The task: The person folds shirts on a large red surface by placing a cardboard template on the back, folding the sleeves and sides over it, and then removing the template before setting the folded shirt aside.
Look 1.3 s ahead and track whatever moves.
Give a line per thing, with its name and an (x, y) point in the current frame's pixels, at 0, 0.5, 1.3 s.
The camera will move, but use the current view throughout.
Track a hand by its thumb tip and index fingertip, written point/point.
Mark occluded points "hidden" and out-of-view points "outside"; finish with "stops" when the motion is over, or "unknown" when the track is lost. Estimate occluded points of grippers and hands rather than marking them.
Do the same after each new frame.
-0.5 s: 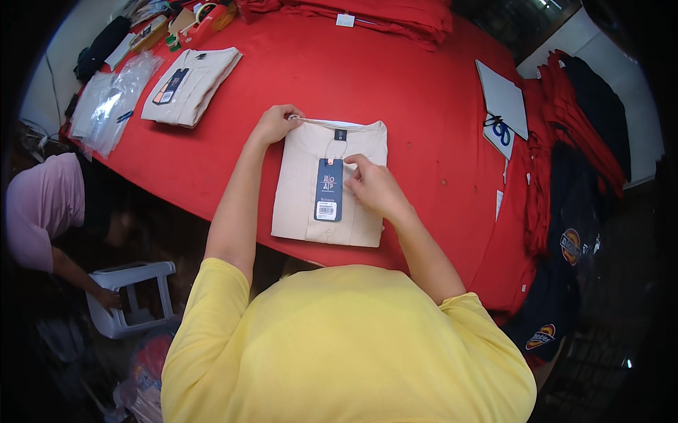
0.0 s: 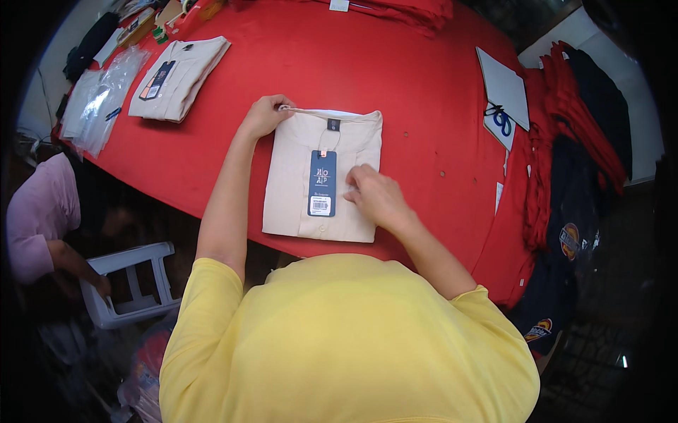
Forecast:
folded beige shirt with navy hang tag: (323, 177) (319, 178) (283, 141)
left hand: (288, 113)/(287, 109) (282, 117)/(283, 112) (240, 76)/(240, 72)
right hand: (350, 193)/(355, 186) (412, 203)/(412, 196) (325, 103)/(328, 100)

